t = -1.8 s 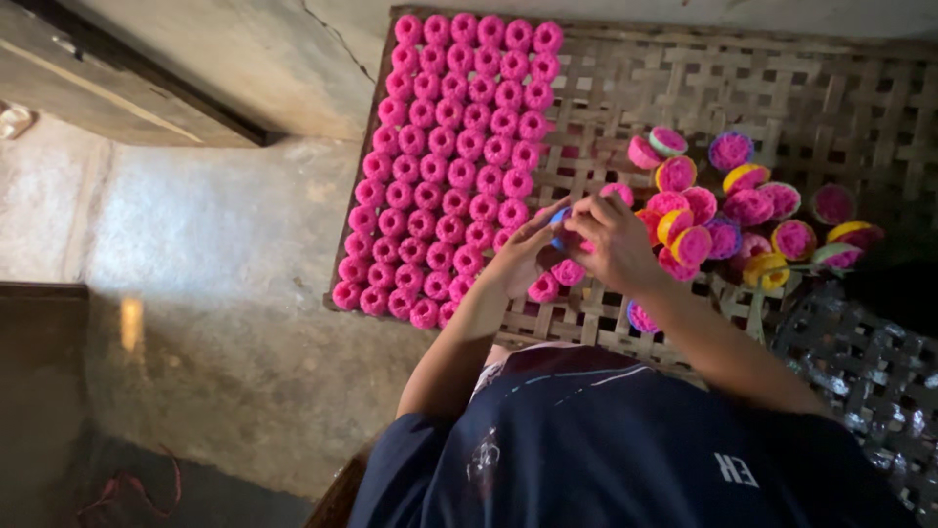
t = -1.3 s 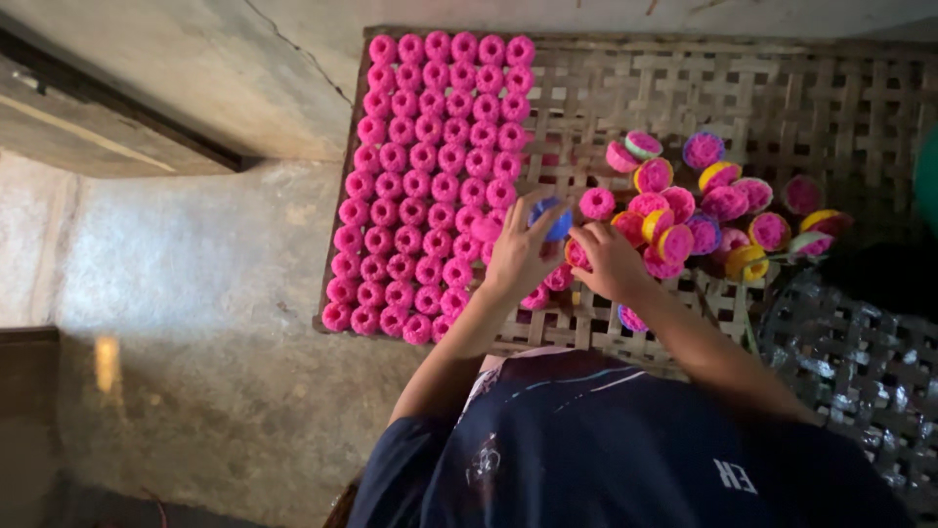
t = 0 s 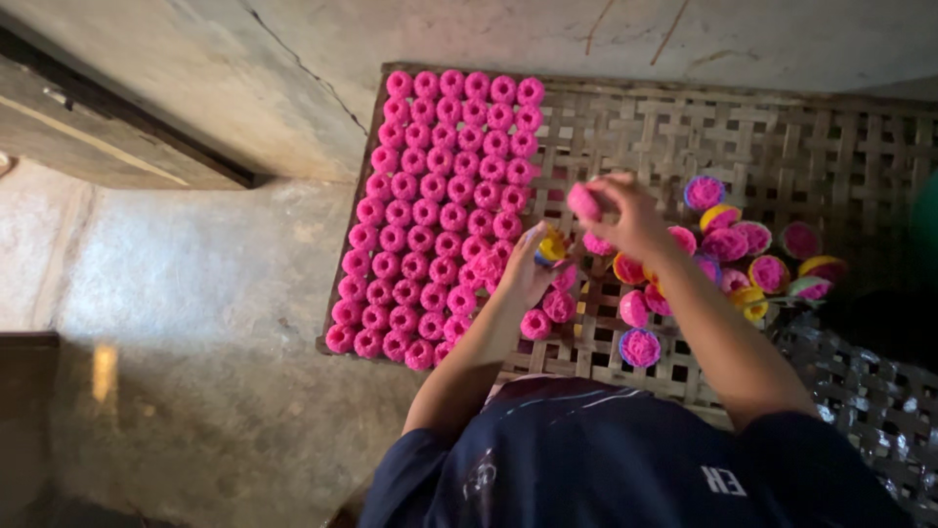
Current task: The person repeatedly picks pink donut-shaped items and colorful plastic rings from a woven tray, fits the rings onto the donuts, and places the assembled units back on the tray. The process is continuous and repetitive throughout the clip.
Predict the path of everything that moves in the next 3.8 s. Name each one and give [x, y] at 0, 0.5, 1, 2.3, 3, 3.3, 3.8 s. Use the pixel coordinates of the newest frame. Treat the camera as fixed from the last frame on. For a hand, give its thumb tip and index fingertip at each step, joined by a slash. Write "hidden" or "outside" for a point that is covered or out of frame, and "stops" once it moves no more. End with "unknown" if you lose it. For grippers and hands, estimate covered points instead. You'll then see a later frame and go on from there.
mint green plastic mold: hidden [618, 237] [575, 263] hidden hidden hidden hidden
pink plastic mold: [583, 201] [548, 252] [552, 258] hidden hidden hidden hidden
yellow plastic mold: [638, 216] [638, 216] [638, 216] [638, 216] [563, 249] hidden hidden
left hand: [542, 228]/[550, 224] [533, 248]/[542, 234] [545, 251]/[550, 243] [567, 270]/[540, 234] [542, 238]/[550, 230] [555, 249]/[552, 239] [549, 257]/[551, 245]
right hand: [583, 228]/[587, 186] [598, 245]/[601, 222] [564, 272]/[566, 259] [612, 235]/[616, 222] [561, 273]/[557, 231] [568, 282]/[568, 261] [576, 273]/[580, 261]

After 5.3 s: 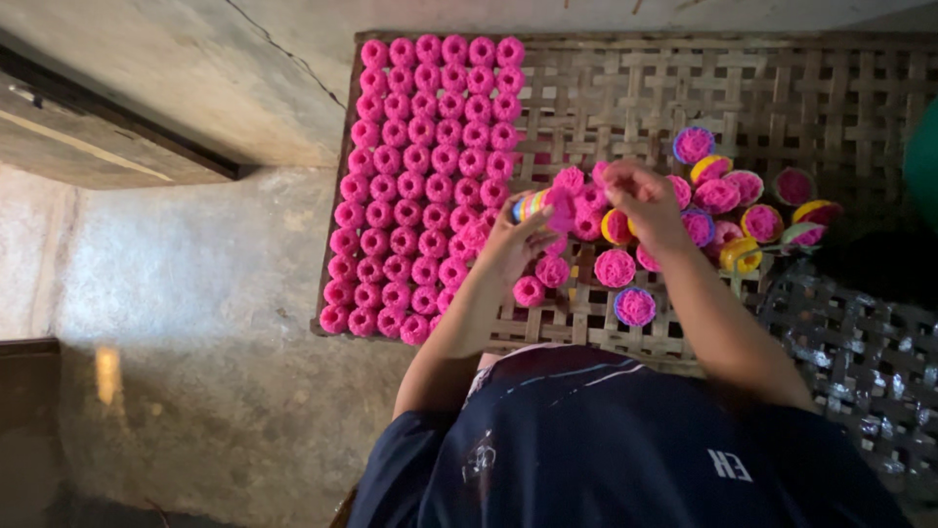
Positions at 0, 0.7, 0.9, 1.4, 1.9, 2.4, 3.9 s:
stack of colorful plastic molds with blue base: [533, 207] [541, 214] [536, 210] [549, 203] [556, 214] [535, 207] [559, 224]
yellow plastic mold: [617, 226] [614, 221] [614, 227] [615, 216] [582, 216] hidden hidden
yellow plastic mold: [675, 234] [675, 234] [675, 234] [675, 234] [675, 234] hidden [599, 241]
left hand: [548, 215]/[537, 199] [558, 229]/[538, 201] [560, 226]/[529, 188] [565, 222]/[564, 183] [565, 227]/[548, 199] [556, 223]/[521, 188] [569, 230]/[548, 206]
right hand: [603, 199]/[602, 183] [584, 226]/[588, 219] [615, 210]/[607, 201] [597, 233]/[617, 186] [574, 241]/[578, 192] [604, 209]/[615, 175] [582, 246]/[585, 226]

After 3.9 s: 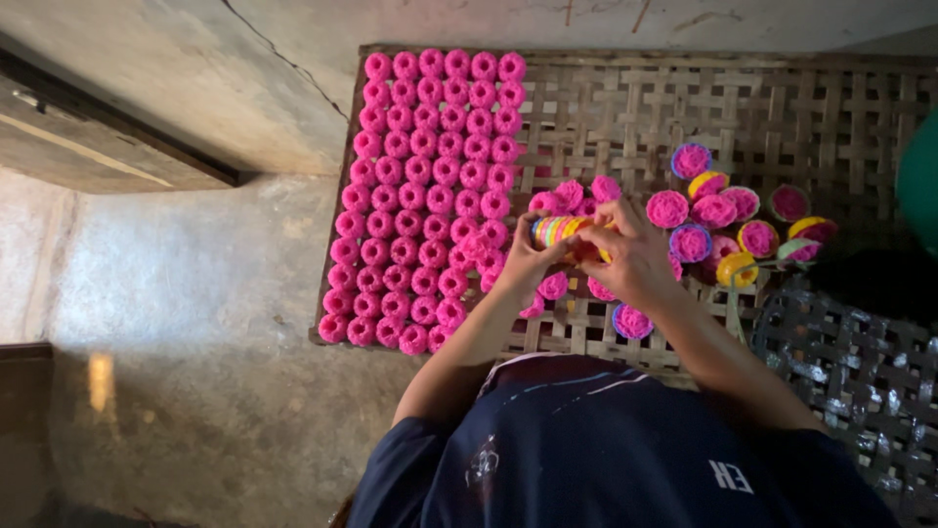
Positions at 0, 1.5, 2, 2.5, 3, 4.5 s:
stack of colorful plastic molds with blue base: [560, 232] [571, 228] [560, 219] [541, 214] [557, 224] hidden
left hand: [570, 238]/[549, 214] [576, 244]/[552, 213] [571, 236]/[542, 204] [565, 232]/[516, 195] [562, 227]/[546, 207] [475, 262]/[466, 233]
right hand: [583, 254]/[586, 234] [579, 255]/[592, 188] [598, 230]/[605, 223] [595, 232]/[588, 217] [590, 248]/[581, 233] unknown

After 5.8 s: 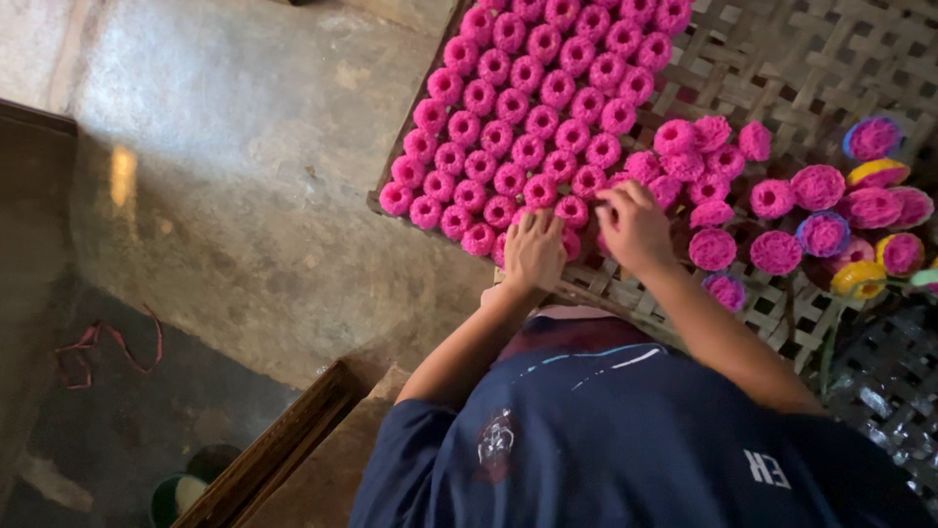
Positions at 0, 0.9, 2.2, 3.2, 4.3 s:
pink donut-shaped piece: [607, 242] [540, 263] hidden hidden hidden
pink donut-shaped piece: hidden [624, 184] [614, 190] outside outside
pink donut-shaped piece: [676, 139] [676, 139] [664, 135] outside outside
pink donut-shaped piece: hidden hidden hidden [668, 146] [700, 95]
pink donut-shaped piece: hidden hidden hidden [721, 141] [748, 94]
left hand: [558, 246]/[556, 224] [536, 233]/[539, 216] [604, 197]/[609, 175] outside [714, 87]/[716, 75]
right hand: [597, 214]/[598, 202] [550, 269]/[557, 264] [654, 131]/[670, 122] outside [759, 104]/[763, 64]

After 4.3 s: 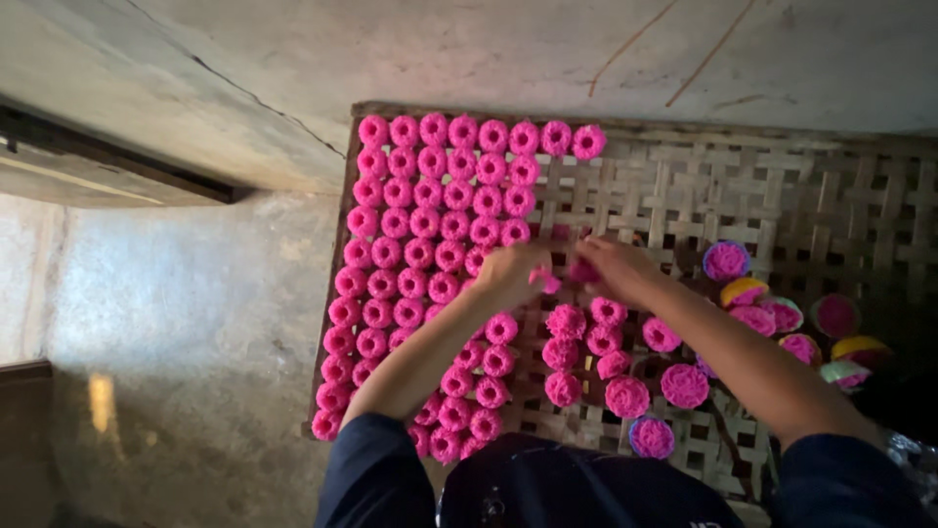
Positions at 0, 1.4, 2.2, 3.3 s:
pink donut-shaped piece: [544, 277] [565, 181] [547, 185] [547, 185]
pink donut-shaped piece: [585, 267] [588, 179] [578, 186] [578, 186]
pink donut-shaped piece: [566, 321] [566, 321] [566, 321] [543, 230]
pink donut-shaped piece: [608, 308] [608, 308] [604, 290] [576, 221]
left hand: [543, 280]/[543, 269] [554, 182]/[550, 160] [549, 325]/[545, 307] [539, 220]/[536, 211]
right hand: [589, 283]/[582, 250] [596, 171]/[602, 164] [590, 294]/[598, 287] [582, 212]/[591, 207]

